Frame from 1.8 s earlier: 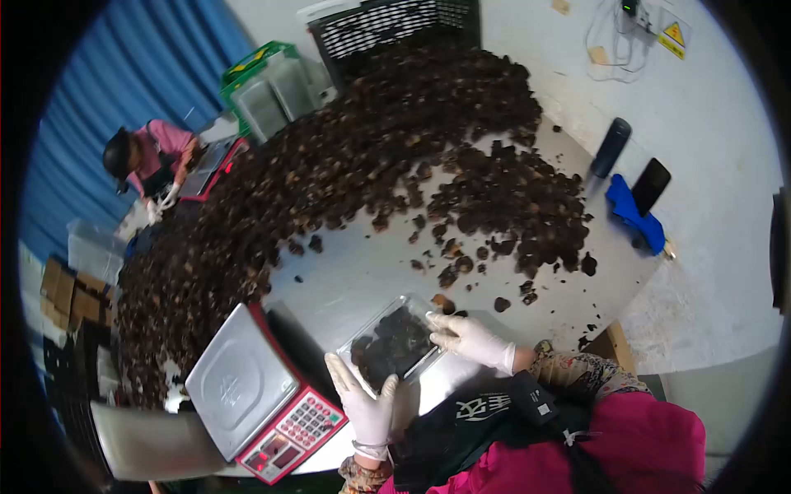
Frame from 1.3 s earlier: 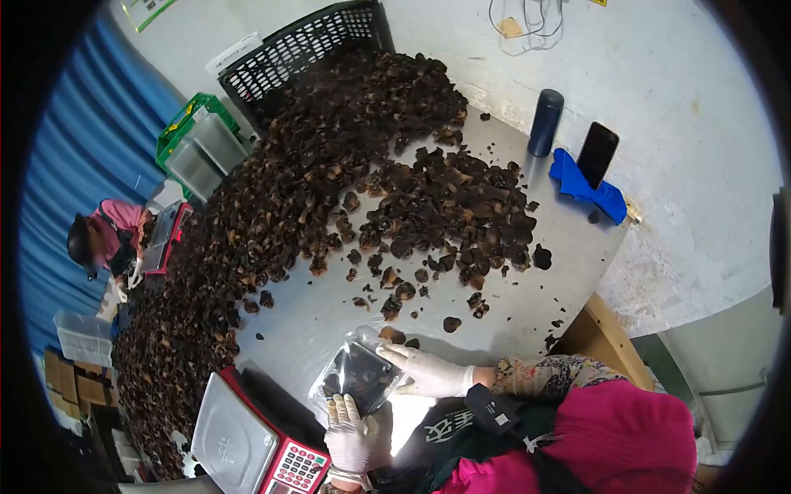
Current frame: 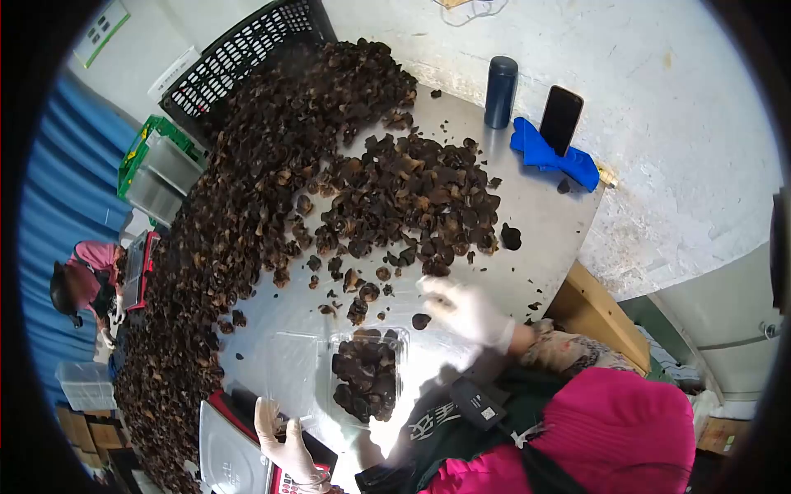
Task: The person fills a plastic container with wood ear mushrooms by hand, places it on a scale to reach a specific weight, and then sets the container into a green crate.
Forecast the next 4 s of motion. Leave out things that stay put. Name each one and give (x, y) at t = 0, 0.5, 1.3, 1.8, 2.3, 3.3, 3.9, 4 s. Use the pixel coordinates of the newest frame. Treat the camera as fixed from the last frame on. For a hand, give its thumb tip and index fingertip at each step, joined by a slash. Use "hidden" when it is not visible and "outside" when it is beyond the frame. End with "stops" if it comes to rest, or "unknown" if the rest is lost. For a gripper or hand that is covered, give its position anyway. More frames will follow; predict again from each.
left hand: (283, 413)/(262, 401) (258, 390)/(244, 379) (257, 399)/(247, 390) (254, 402)/(247, 391) (362, 430)/(348, 425) (350, 433)/(330, 423) (345, 429)/(336, 419) (347, 429)/(338, 419)
right hand: (430, 306)/(423, 286) (503, 214)/(503, 202) (468, 191)/(462, 182) (395, 259)/(382, 260) (377, 330)/(367, 325) (393, 359)/(386, 346) (390, 362)/(379, 346) (389, 362)/(375, 345)

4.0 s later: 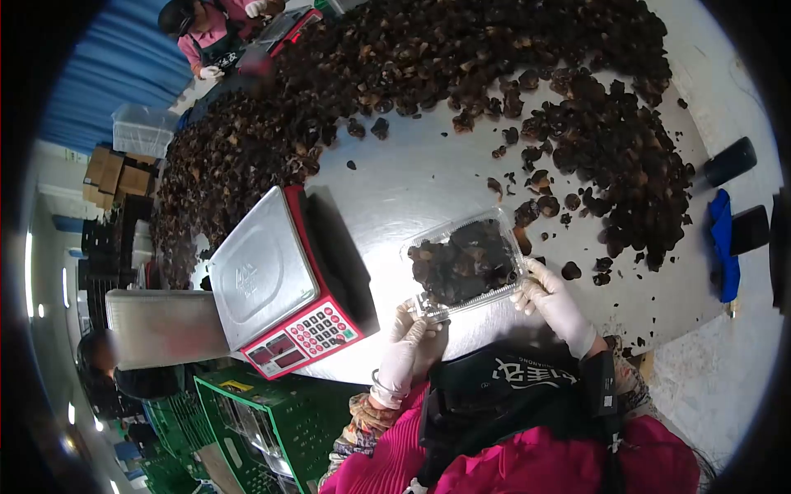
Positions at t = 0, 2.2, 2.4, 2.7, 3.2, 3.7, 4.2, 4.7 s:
clear plastic clamshell container: hidden hidden hidden hidden (231, 164) (513, 114) stops
left hand: (425, 318)/(420, 301) (118, 351)/(100, 366) (99, 350)/(85, 364) unknown
right hand: (520, 286)/(516, 258) (605, 265)/(591, 255) (634, 254)/(624, 241) unknown

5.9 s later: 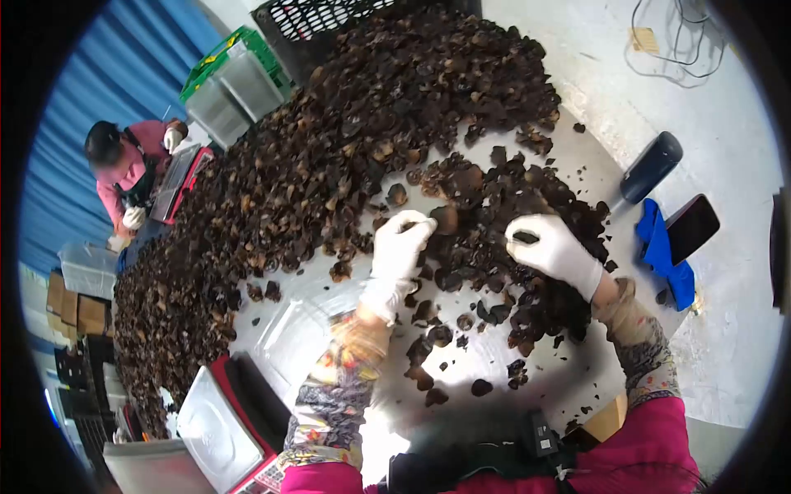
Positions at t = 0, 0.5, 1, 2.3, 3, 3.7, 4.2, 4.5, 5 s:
left hand: (429, 226)/(429, 231) (319, 399)/(313, 384) (312, 349)/(310, 333) (292, 242)/(302, 232) (297, 244)/(310, 235) (326, 205)/(328, 213) (316, 402)/(308, 397) (307, 339)/(297, 327) (291, 253)/(290, 242)
right hand: (514, 244)/(510, 241) (336, 398)/(332, 376) (425, 257)/(426, 251) (421, 248)/(412, 233) (417, 225)/(417, 226) (396, 184)/(398, 186) (351, 246)/(357, 241) (349, 261)/(350, 253) (356, 312)/(358, 308)

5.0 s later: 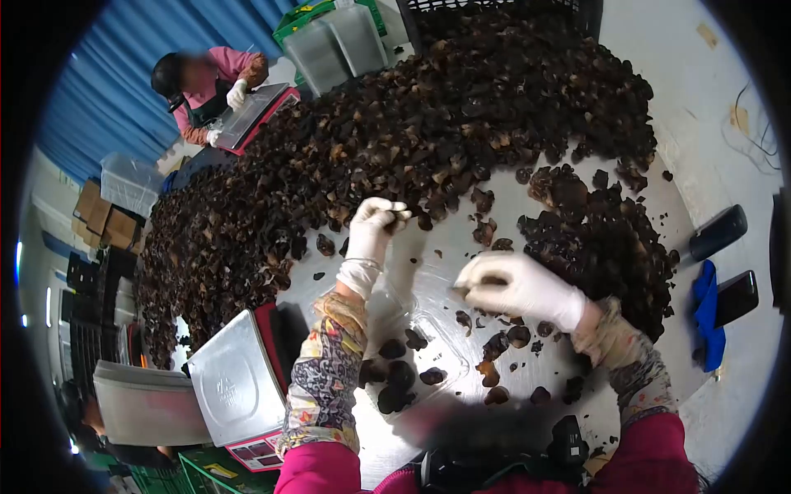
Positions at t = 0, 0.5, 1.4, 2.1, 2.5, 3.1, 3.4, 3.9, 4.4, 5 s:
handful of wood ear mushrooms: hidden hidden hidden hidden hidden (389, 287) (376, 386) (381, 379) hidden hidden
handful of wood ear mushrooms: hidden hidden hidden hidden hidden (486, 277) (407, 370) (410, 370) hidden hidden
left hand: (392, 214)/(394, 202) (382, 355)/(401, 351) (414, 201)/(412, 199) (459, 205)/(455, 192) (446, 194)/(441, 185) (381, 268)/(396, 255) (363, 379)/(368, 373) (363, 269)/(353, 253) (372, 204)/(375, 204) (357, 404)/(362, 388)
right hand: (472, 293)/(471, 289) (452, 225)/(449, 220) (464, 176)/(470, 181) (492, 198)/(491, 196) (484, 176)/(480, 177) (503, 264)/(487, 265) (401, 365)/(396, 355) (452, 184)/(445, 176) (480, 189)/(474, 189) (428, 380)/(418, 358)

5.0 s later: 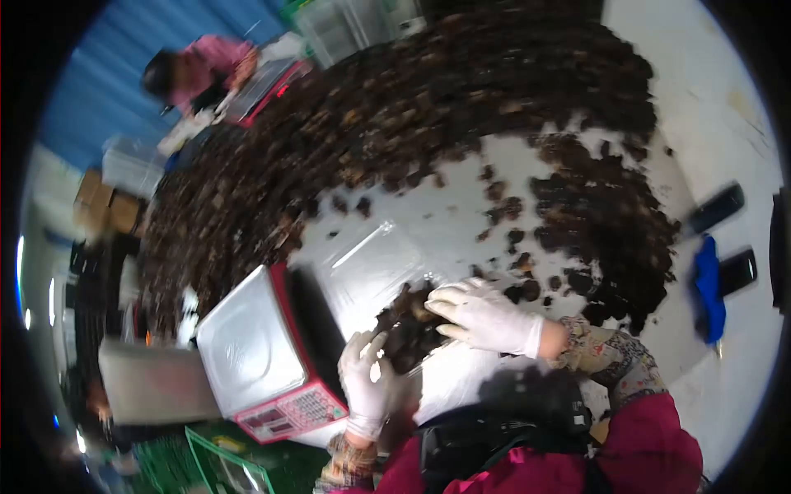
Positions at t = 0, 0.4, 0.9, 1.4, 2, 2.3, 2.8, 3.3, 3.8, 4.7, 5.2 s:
clear plastic clamshell container: (403, 315) (403, 315) (403, 315) (403, 315) (403, 315) (403, 315) (403, 315) (403, 315) (395, 328) (377, 326) (244, 359)
handful of wood ear mushrooms: hidden hidden hidden (586, 158) (573, 153) (590, 152) (581, 161) (379, 309) (381, 340) hidden hidden
handful of wood ear mushrooms: hidden hidden hidden hidden hidden (647, 218) (673, 217) (481, 300) (423, 316) hidden hidden
dark wood ear mushroom pieces: hidden hidden hidden hidden hidden hidden hidden hidden hidden (465, 357) (298, 371)
left hand: (374, 356)/(380, 338) (399, 340)/(410, 325) (512, 225)/(519, 211) (587, 166)/(585, 143) (574, 154)/(580, 139) (585, 146)/(599, 129) (572, 149)/(587, 146) (372, 308)/(372, 288) (362, 326)/(328, 310) (343, 377)/(339, 358) (234, 398)/(233, 387)
right hand: (446, 327)/(436, 305) (615, 206)/(614, 203) (640, 144)/(634, 143) (620, 159)/(619, 152) (649, 215)/(651, 212) (641, 221)/(641, 215) (672, 209)/(664, 200) (503, 298)/(492, 283) (437, 332)/(437, 326) (441, 335)/(436, 343) (274, 364)/(282, 371)

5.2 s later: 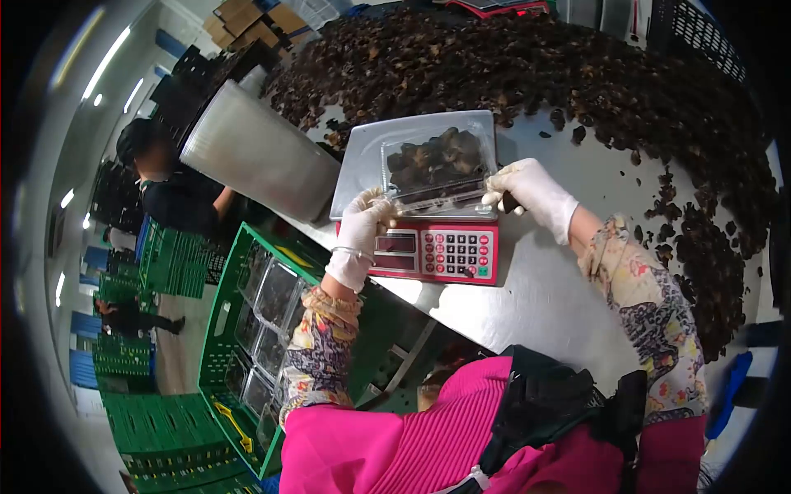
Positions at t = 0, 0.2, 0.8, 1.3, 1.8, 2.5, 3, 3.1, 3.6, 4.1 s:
clear plastic clamshell container: (438, 165) (437, 165) (437, 165) (453, 158) (464, 164) (450, 155) (455, 155) (453, 154) (453, 153) (447, 160)
dark wood ear mushroom pieces: (509, 201) (532, 207) (519, 202) (514, 198) (509, 194) (504, 168) (555, 178) (549, 179) (548, 191) (533, 193)
left hand: (387, 197)/(388, 189) (332, 180)/(341, 176) (375, 160)/(368, 156) (433, 182)/(417, 158) (434, 153)/(419, 163) (397, 127)/(386, 129) (410, 188)/(407, 183) (409, 188)/(408, 182) (409, 193)/(410, 190) (409, 210)/(404, 198)
right hand: (489, 182)/(489, 193) (508, 170)/(508, 189) (501, 164)/(497, 165) (494, 187)/(506, 156) (499, 173)/(509, 154) (491, 172)/(496, 155) (557, 165)/(539, 162) (551, 161)/(535, 163) (525, 166)/(521, 180) (515, 167)/(514, 178)

